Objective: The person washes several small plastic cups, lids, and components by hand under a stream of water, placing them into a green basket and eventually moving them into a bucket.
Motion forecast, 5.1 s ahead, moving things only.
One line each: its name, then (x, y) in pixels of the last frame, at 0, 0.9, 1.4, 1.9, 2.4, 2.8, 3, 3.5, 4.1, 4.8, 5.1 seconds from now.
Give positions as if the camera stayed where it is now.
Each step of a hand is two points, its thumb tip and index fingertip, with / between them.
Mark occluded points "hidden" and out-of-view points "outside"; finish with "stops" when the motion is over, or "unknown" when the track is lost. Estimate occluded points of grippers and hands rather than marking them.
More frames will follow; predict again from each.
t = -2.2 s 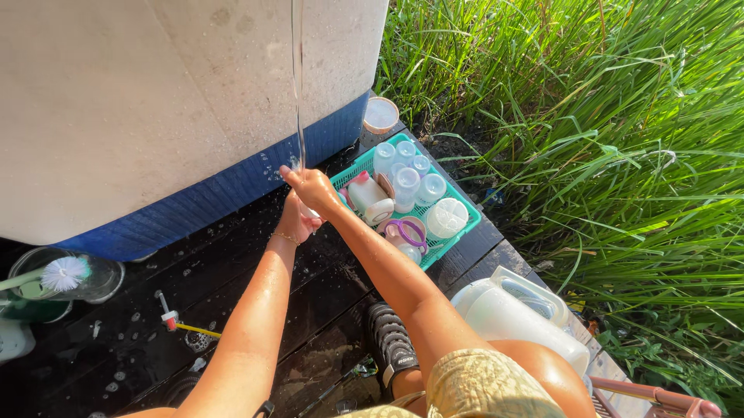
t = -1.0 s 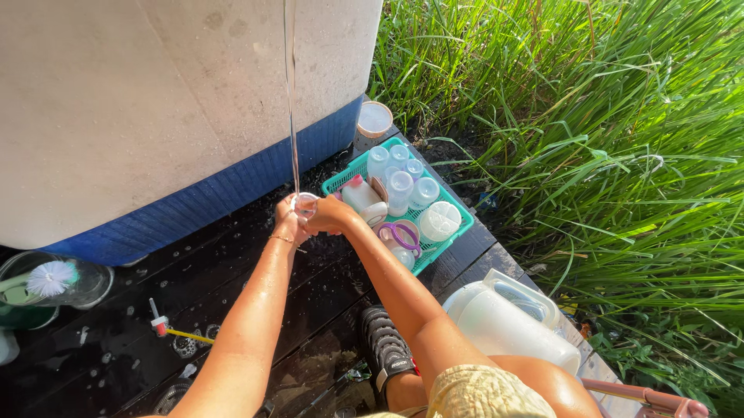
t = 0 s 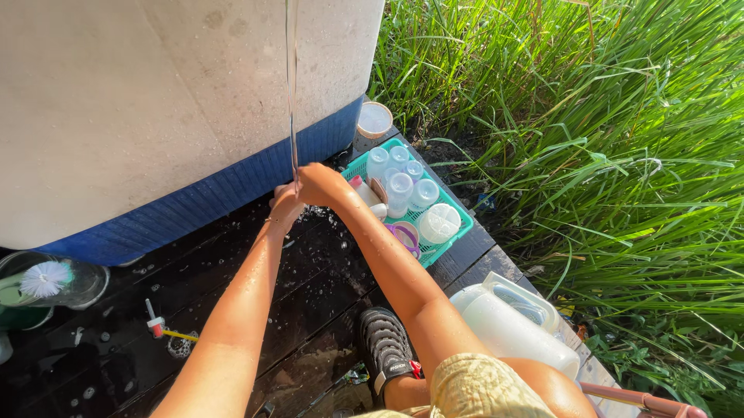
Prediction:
white bottle collar with nipple: (303, 207) (302, 214) (312, 212) (298, 213) (306, 217) (297, 209) (300, 203) (294, 209) (287, 217) (292, 215) (285, 224)
left hand: (315, 189)/(314, 188) (295, 204)/(308, 209) (303, 190)/(320, 204) (290, 193)/(308, 193) (305, 196)/(313, 199) (293, 190)/(303, 194) (296, 187)/(304, 191) (307, 186)/(303, 193) (283, 198)/(292, 206) (287, 200)/(296, 203) (277, 209)/(294, 211)
right hand: (305, 190)/(307, 187) (315, 226)/(304, 204) (334, 218)/(325, 221) (307, 205)/(305, 199) (310, 204)/(319, 193) (299, 208)/(303, 206) (300, 191)/(312, 191) (310, 191)/(319, 191) (288, 206)/(291, 219) (300, 198)/(301, 203) (289, 213)/(290, 216)

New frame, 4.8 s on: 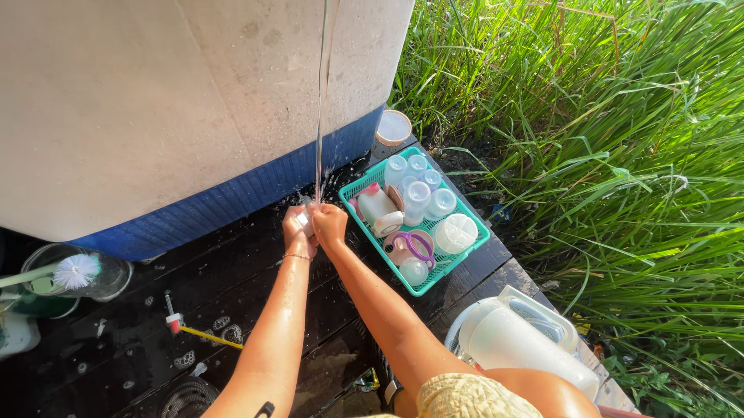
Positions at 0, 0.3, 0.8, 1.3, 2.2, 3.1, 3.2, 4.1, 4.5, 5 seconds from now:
white bottle collar with nipple: (303, 221) (296, 230) (303, 225) (301, 229) (322, 223) (320, 214) (320, 214) (314, 235) (297, 222) (362, 201)
clear baby bottle: (441, 204) (441, 204) (441, 204) (441, 204) (441, 204) (439, 203) (438, 204) (301, 201) (322, 229) (313, 228)
left hand: (299, 206)/(307, 209) (288, 214)/(305, 217) (294, 209)/(311, 214) (288, 212)/(312, 216) (331, 239)/(325, 210) (333, 228)/(317, 204) (333, 223)/(319, 202) (307, 232)/(308, 219) (329, 237)/(320, 222) (304, 233)/(315, 222)
right hand: (312, 204)/(312, 209) (301, 219)/(302, 221) (317, 216)/(311, 212) (313, 217)/(315, 218) (318, 240)/(314, 232) (440, 205)/(447, 175) (438, 230)/(435, 188) (309, 214)/(330, 194) (343, 228)/(335, 236) (319, 232)/(313, 219)

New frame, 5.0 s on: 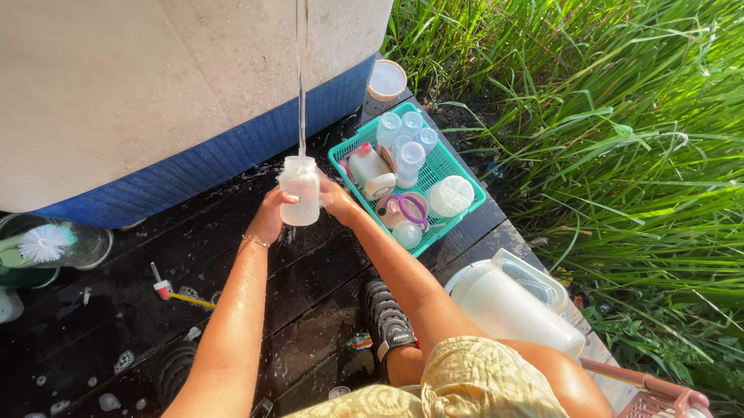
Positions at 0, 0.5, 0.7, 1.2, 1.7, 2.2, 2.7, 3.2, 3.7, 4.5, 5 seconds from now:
white bottle collar with nipple: (353, 164) (427, 142) (440, 158) (436, 163) (432, 168) (428, 174) (428, 174) (428, 174) (428, 174) hidden hidden
clear baby bottle: (300, 192) (308, 190) (308, 191) (307, 193) (308, 191) (308, 194) (298, 199) (404, 144) (446, 162) (429, 158) (415, 158)
left hand: (291, 197)/(302, 185) (318, 208)/(309, 180) (317, 209)/(306, 180) (316, 209)/(306, 182) (319, 208)/(309, 180) (319, 207)/(304, 180) (283, 187)/(303, 187) (310, 171)/(311, 184) (298, 187)/(304, 195) (308, 188)/(310, 190) (312, 180)/(317, 182)
right hand: (307, 196)/(300, 182) (423, 142)/(426, 126) (437, 151)/(441, 146) (429, 160)/(429, 159) (427, 160)/(427, 161) (412, 119)/(411, 121) (294, 186)/(316, 178) (412, 164)/(416, 123) (441, 168)/(450, 145) (425, 182)/(434, 141) (410, 144)/(412, 120)

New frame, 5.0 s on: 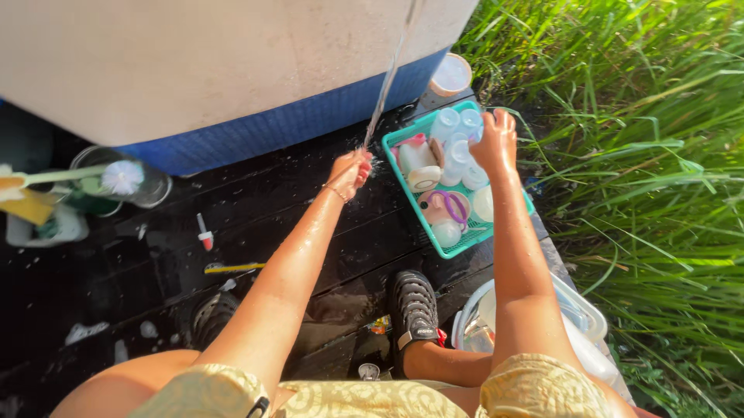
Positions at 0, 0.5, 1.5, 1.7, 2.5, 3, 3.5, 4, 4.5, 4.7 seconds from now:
clear baby bottle: (477, 157) (490, 166) stops
red and white straw spout: (205, 236) (205, 236) (211, 231) (297, 163) (378, 120) (379, 138) (355, 164) (354, 158) (397, 146) (418, 141)
left hand: (365, 155)/(369, 158) (257, 191)/(253, 185) (223, 242)/(209, 238) (256, 205)/(246, 202) (372, 153)/(365, 142) (367, 152)/(365, 138) (345, 163)/(346, 156) (346, 169)/(350, 156) (363, 159)/(366, 145) (366, 159)/(365, 149)
right hand: (473, 141)/(482, 117) (340, 160)/(331, 162) (229, 226)/(225, 223) (303, 168)/(308, 160) (375, 110)/(366, 108) (370, 139)/(371, 131) (355, 152)/(350, 156) (353, 148)/(352, 155) (369, 131)/(372, 127) (406, 153)/(411, 137)

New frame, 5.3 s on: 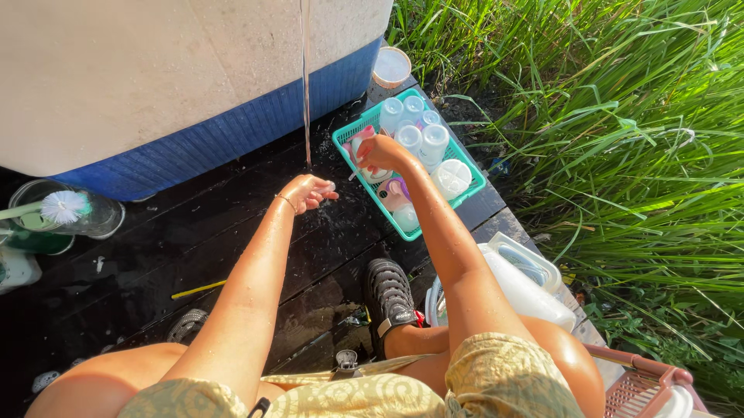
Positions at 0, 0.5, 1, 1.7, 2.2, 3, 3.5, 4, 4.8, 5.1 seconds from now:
yellow straw: (200, 289) (200, 289) (200, 289) (200, 289) (200, 289) (305, 164) (311, 167) (342, 133) (386, 190) (311, 254)
left hand: (328, 182)/(330, 189) (334, 163)/(342, 164) (303, 151)/(310, 157) (318, 168)/(321, 171) (260, 218)/(257, 217) (312, 151)/(316, 145) (316, 169)/(314, 168) (317, 155)/(319, 153) (313, 134)/(319, 150) (312, 148)/(320, 146)
right hand: (361, 166)/(361, 161) (338, 165)/(340, 162) (346, 145)/(351, 130) (319, 155)/(315, 157) (319, 160)/(309, 163) (321, 130)/(314, 124) (302, 140)/(309, 133) (346, 109)/(350, 104) (353, 144)/(356, 138) (316, 160)/(313, 151)

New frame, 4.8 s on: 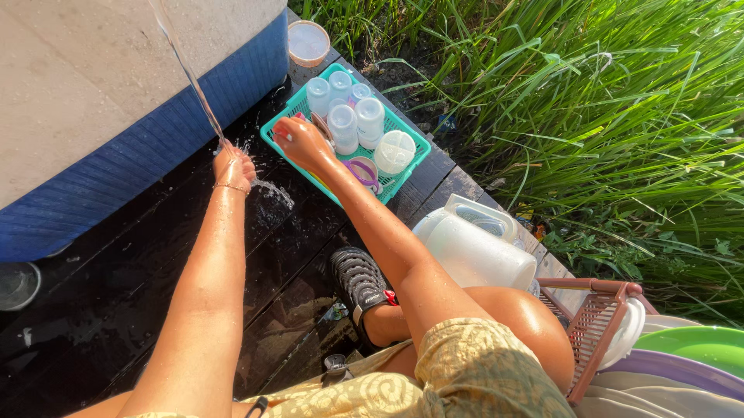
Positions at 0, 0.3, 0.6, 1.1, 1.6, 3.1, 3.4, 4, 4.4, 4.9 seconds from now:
green plastic basket: (346, 142) (346, 142) (346, 142) (338, 146) (281, 194) (242, 222) (242, 222) (218, 236) (78, 337) outside
yellow straw: (319, 180) (255, 265) stops
left hand: (231, 134)/(243, 150) (234, 150)/(243, 146) (256, 146)/(255, 145) (269, 139)/(269, 142) (210, 201)/(198, 194) (257, 114)/(266, 117) (256, 149)/(256, 157) (150, 244)/(161, 250) outside outside
right hand: (274, 138)/(276, 130) (238, 163)/(231, 154) (277, 108)/(268, 100) (393, 122)/(396, 124) (337, 150)/(339, 143) (223, 98)/(223, 99) (289, 145)/(313, 136) (268, 163)/(280, 165) (150, 239)/(166, 235) (87, 327)/(82, 307)

